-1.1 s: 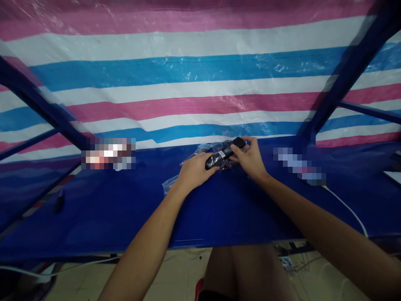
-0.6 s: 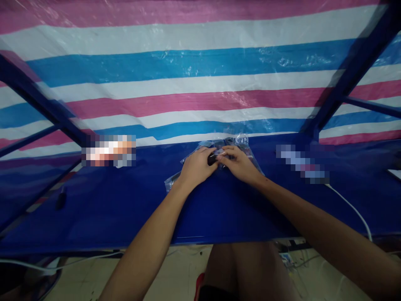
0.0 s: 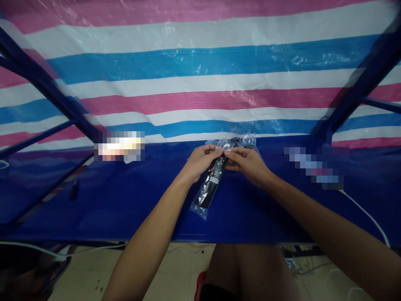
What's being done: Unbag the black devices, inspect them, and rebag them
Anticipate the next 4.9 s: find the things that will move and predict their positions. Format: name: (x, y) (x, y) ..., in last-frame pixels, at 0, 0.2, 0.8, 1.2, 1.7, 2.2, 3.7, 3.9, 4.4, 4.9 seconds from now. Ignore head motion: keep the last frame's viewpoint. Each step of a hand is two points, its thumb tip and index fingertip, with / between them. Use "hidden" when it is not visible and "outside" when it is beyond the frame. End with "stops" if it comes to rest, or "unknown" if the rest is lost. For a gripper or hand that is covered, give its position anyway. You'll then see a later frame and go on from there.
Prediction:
black remote-like device with white label: (211, 181) (213, 185) (216, 185) (217, 184) (218, 184) (209, 171) hidden hidden hidden hidden
clear plastic bag: (209, 184) (211, 186) (215, 185) (217, 184) (216, 183) (208, 170) hidden hidden hidden hidden
black remote-like device with white label: hidden hidden hidden hidden hidden (257, 162) (226, 157) (225, 156) (222, 155) (230, 156)
clear plastic bag: hidden hidden hidden hidden hidden (257, 159) (234, 154) (232, 152) (229, 153) (229, 156)
left hand: (225, 148)/(223, 152) (226, 148)/(223, 152) (223, 157)/(224, 150) (219, 158)/(219, 158) (225, 164)/(228, 154) (213, 153)/(216, 148) (221, 169)/(225, 148) (219, 166)/(222, 150) (215, 163)/(222, 148) (218, 166)/(225, 149)
right hand: (224, 151)/(224, 155) (227, 151)/(225, 152) (227, 153)/(225, 150) (225, 157)/(221, 160) (220, 169)/(222, 158) (250, 153)/(257, 152) (243, 144)/(244, 146) (246, 144)/(244, 142) (241, 153)/(232, 153) unknown

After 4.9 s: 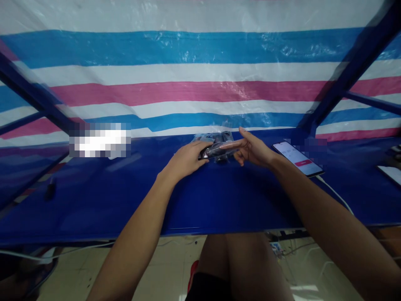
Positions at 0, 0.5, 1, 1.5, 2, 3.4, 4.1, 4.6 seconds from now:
black remote-like device with white label: (219, 150) (235, 133) (236, 153) (234, 161) (218, 148) (203, 151) stops
clear plastic bag: (217, 150) (209, 148) (222, 170) (213, 184) stops
black battery cover: hidden hidden hidden hidden hidden (231, 174) (230, 179) (234, 154)
left hand: (207, 161)/(215, 143) (199, 157)/(207, 146) (220, 171)/(222, 136) (224, 165)/(231, 146) (210, 157)/(212, 142) (202, 158)/(206, 146) stops

